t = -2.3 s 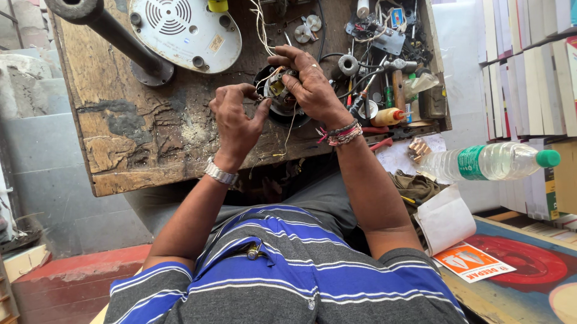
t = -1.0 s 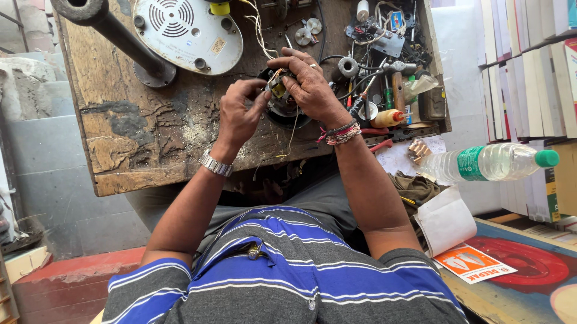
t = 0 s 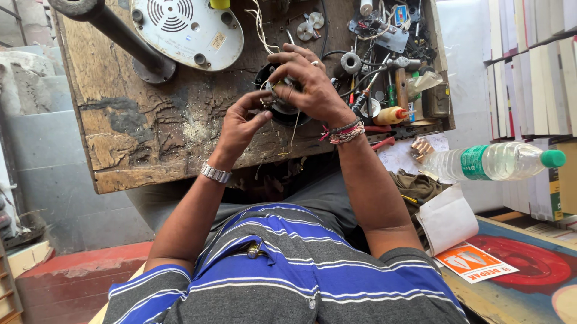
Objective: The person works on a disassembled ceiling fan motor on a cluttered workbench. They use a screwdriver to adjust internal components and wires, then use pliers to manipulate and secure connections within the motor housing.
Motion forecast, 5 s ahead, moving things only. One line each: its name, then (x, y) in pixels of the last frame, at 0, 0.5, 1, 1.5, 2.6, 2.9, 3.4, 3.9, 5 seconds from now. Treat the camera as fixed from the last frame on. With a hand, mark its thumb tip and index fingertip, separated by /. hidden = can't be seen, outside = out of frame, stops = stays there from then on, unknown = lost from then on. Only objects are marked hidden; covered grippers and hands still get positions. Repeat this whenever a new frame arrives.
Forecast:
small white wire sleeve: hidden hidden (248, 79) (209, 77) (201, 123) stops
left hand: (269, 114)/(268, 95) (244, 88)/(245, 77) (247, 81)/(242, 83) (208, 77)/(202, 82) (295, 131)/(289, 130) (233, 96)/(245, 112) (238, 82)/(240, 76) (218, 49)/(225, 52) (214, 52)/(221, 62)
right hand: (275, 90)/(272, 83) (272, 105)/(271, 100) (272, 108)/(275, 101) (270, 109)/(272, 101) (297, 94)/(272, 68) (296, 95)/(269, 72) stops

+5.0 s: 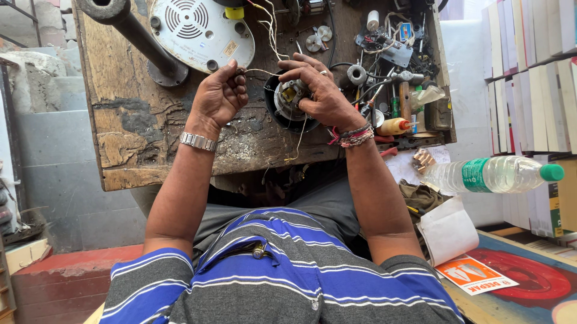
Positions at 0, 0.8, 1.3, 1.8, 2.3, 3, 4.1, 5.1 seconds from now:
electric motor in black housing with wires: (291, 100) (286, 101) (288, 97) (281, 101) (267, 104) (272, 103) stops
left hand: (231, 61)/(237, 71) (251, 135)/(246, 125) (288, 122)/(264, 82) (275, 116)/(261, 74) (227, 85)/(221, 70) (279, 110)/(280, 83) stops
right hand: (308, 105)/(282, 83) (333, 115)/(339, 97) (304, 139)/(309, 124) (279, 162)/(281, 139) (288, 157)/(289, 149) (292, 107)/(292, 97) (293, 109)/(294, 103) (287, 107)/(291, 100)

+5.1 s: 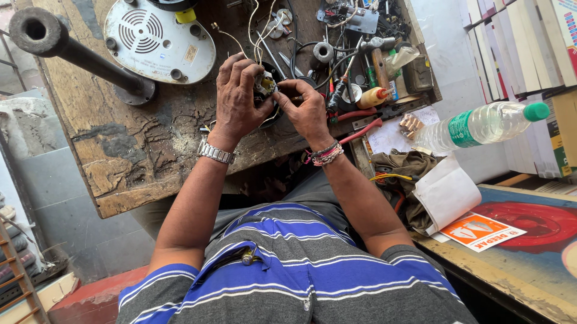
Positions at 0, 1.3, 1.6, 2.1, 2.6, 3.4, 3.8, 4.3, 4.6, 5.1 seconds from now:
electric motor in black housing with wires: (261, 93) (257, 92) (258, 93) (258, 92) (253, 89) (248, 84) (246, 84) (242, 79) (241, 76) (239, 74)
red-handled pliers: (370, 117) (370, 117) (370, 117) (370, 117) (370, 117) (338, 123) (356, 118) (274, 113) (288, 128) (267, 121)
left hand: (271, 97)/(260, 69) (266, 86)/(252, 57) (267, 87)/(254, 58) (268, 88)/(253, 58) (262, 87)/(248, 54) (257, 82)/(241, 50) (254, 84)/(239, 51) (252, 81)/(236, 47) (251, 77)/(234, 42) (249, 74)/(231, 39)
right hand: (276, 94)/(278, 87) (330, 121)/(332, 115) (331, 122)/(333, 114) (304, 124)/(307, 116) (328, 135)/(338, 115) (344, 131)/(333, 110) (351, 127)/(367, 104) (291, 132)/(312, 110) (304, 151)/(313, 142) (296, 140)/(299, 133)

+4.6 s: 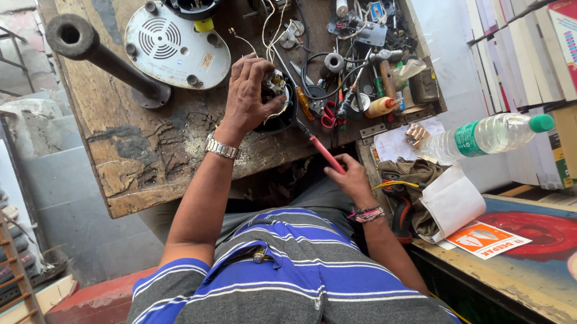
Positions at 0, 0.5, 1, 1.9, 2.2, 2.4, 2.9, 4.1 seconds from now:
electric motor in black housing with wires: (273, 96) (272, 94) (272, 93) (272, 88) (273, 88) (273, 88) (273, 91) (261, 92)
red-handled pliers: (320, 148) (301, 143) (322, 149) (308, 126) (307, 126) (308, 126) (309, 125) (289, 135)
left hand: (283, 98)/(271, 66) (281, 95)/(269, 64) (281, 95)/(268, 63) (283, 97)/(273, 65) (284, 97)/(274, 66) (284, 98)/(274, 66) (284, 98)/(274, 68) (269, 100)/(263, 71)
right hand: (326, 167)/(334, 159) (319, 156)/(322, 149) (325, 173)/(323, 158) (311, 160)/(301, 140) (307, 160)/(299, 141) (308, 159)/(300, 140) (312, 163)/(307, 149) (297, 169)/(285, 147)

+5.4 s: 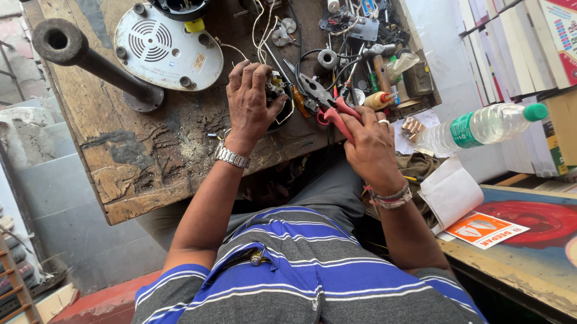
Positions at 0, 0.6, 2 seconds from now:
red-handled pliers: (331, 107) (319, 103) (314, 117)
right hand: (349, 141)/(340, 114) (338, 127)/(327, 106) (333, 145)/(320, 121)

